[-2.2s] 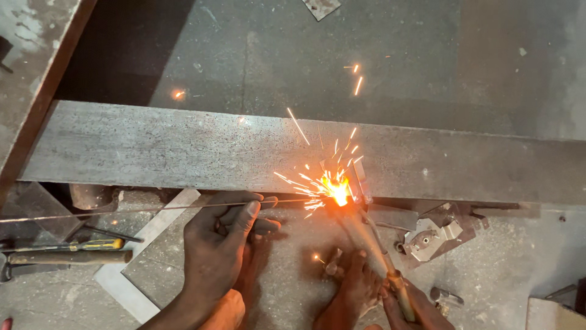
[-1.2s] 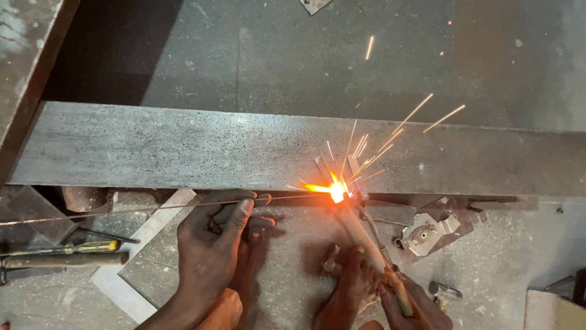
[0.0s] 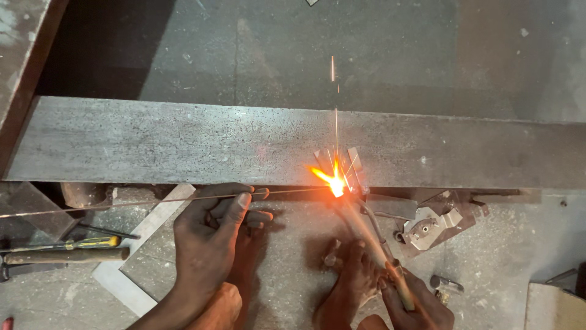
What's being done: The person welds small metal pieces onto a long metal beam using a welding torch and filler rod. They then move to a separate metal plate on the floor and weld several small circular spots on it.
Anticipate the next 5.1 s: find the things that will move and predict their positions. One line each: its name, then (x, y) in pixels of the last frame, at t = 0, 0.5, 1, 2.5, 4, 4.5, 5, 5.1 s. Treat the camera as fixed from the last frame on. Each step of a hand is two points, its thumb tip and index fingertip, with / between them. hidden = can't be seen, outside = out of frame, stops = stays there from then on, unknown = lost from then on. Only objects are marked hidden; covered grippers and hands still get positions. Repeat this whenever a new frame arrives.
gas welding torch: (390, 258) (391, 256) (391, 262) (386, 256) (416, 258) (494, 309) outside outside
thin filler rod: (163, 202) (168, 201) (194, 204) (178, 204) (177, 176) (388, 86) (396, 125) (398, 133)
small pronged metal bracket: (340, 171) (340, 171) (340, 171) (340, 171) (340, 171) (404, 203) outside outside
left hand: (243, 199)/(245, 190) (243, 204)/(247, 196) (249, 211)/(253, 201) (246, 206)/(247, 194) (255, 186)/(255, 176) (392, 169)/(390, 167) (362, 193)/(357, 190) (356, 200)/(354, 198)
right hand: (383, 282)/(395, 262) (385, 281)/(396, 266) (387, 288)/(398, 271) (383, 284)/(391, 267) (398, 281)/(405, 267) (331, 277)/(331, 280) (326, 285)/(326, 286) (325, 284)/(325, 286)

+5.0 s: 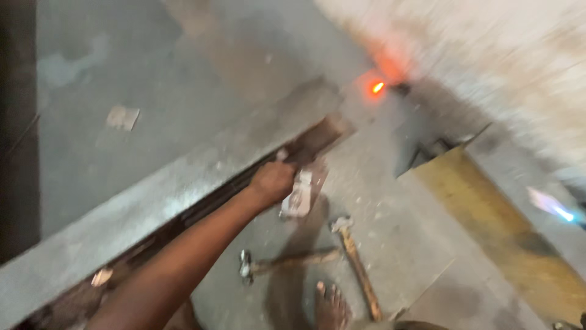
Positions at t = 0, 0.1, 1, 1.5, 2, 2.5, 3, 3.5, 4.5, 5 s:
gas welding torch: (582, 225) outside outside outside (434, 248) (416, 213) (416, 219) (414, 219) stops
thin filler rod: (253, 111) (259, 116) (309, 157) (319, 6) (265, 120) (282, 117) (282, 108) (294, 101) (294, 107) (291, 111)
rusty rectangular metal lock plate: (303, 190) (303, 190) (340, 221) (359, 194) stops
left hand: (292, 176)/(290, 176) (296, 185)/(297, 184) (360, 180)/(366, 183) (357, 104)/(361, 106) (357, 161)/(361, 154) (349, 139)/(353, 135) (352, 140)/(353, 136) (352, 130)/(348, 129) (347, 128)/(348, 127) (346, 131)/(342, 135)
right hand: (323, 273)/(328, 275) (321, 273)/(326, 275) (399, 291)/(407, 288) outside (432, 267)/(440, 264) (415, 230)/(420, 230) (417, 238)/(419, 236) (413, 235)/(418, 236) (411, 231)/(421, 235) (411, 228)/(420, 236)

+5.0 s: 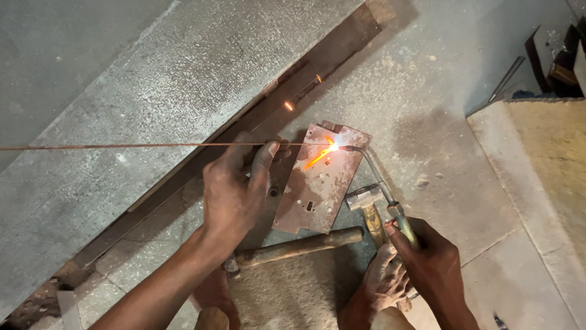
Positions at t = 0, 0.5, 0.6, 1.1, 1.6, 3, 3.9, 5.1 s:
thin filler rod: (165, 145) (168, 144) (168, 144) (170, 146) (172, 143) (171, 149) (162, 145) (167, 162)
left hand: (272, 147)/(270, 148) (272, 147)/(270, 144) (271, 147)/(270, 144) (268, 148)/(267, 144) (267, 146)/(266, 140) (268, 141)/(268, 132) (268, 142)/(267, 135) (255, 151)/(257, 143)
right hand: (390, 231)/(401, 229) (389, 231)/(400, 228) (389, 230)/(399, 226) (388, 230)/(399, 226) (386, 228)/(396, 224) (392, 229)/(399, 220) (394, 222)/(404, 217) (396, 231)/(408, 225)

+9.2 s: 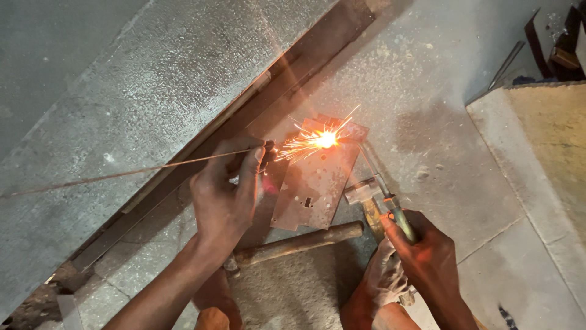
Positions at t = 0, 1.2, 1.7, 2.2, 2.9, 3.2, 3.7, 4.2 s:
gas welding torch: (389, 198) (391, 212) (394, 212) (392, 212) (387, 213) stops
thin filler rod: (163, 166) (156, 182) (163, 168) (165, 169) (168, 166) (165, 171) stops
left hand: (258, 151)/(257, 143) (271, 169)/(271, 157) (267, 164)/(267, 153) stops
right hand: (386, 223)/(396, 218) (391, 239)/(397, 231) (393, 240)/(400, 233) (393, 241)/(399, 233) (386, 238)/(396, 235) stops

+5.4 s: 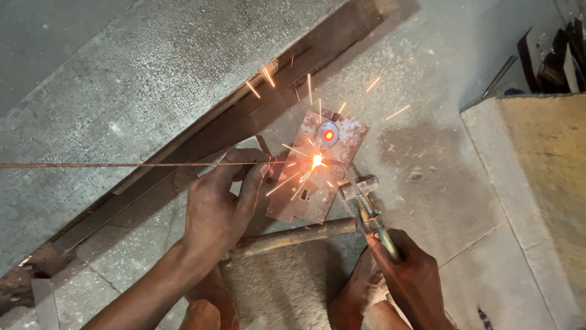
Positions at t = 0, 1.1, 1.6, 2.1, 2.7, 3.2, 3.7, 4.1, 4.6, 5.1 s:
thin filler rod: (157, 165) (158, 161) (159, 167) (161, 183) (163, 196) (165, 199) (165, 195) (164, 191) (162, 195) (132, 208)
left hand: (263, 167)/(262, 157) (265, 165)/(261, 155) (262, 166)/(261, 158) (264, 173)/(265, 164) (266, 177)/(267, 167) (268, 177)/(270, 167) (268, 177)/(269, 166) (267, 175)/(268, 167) (265, 175)/(267, 167) (232, 188)/(233, 176)

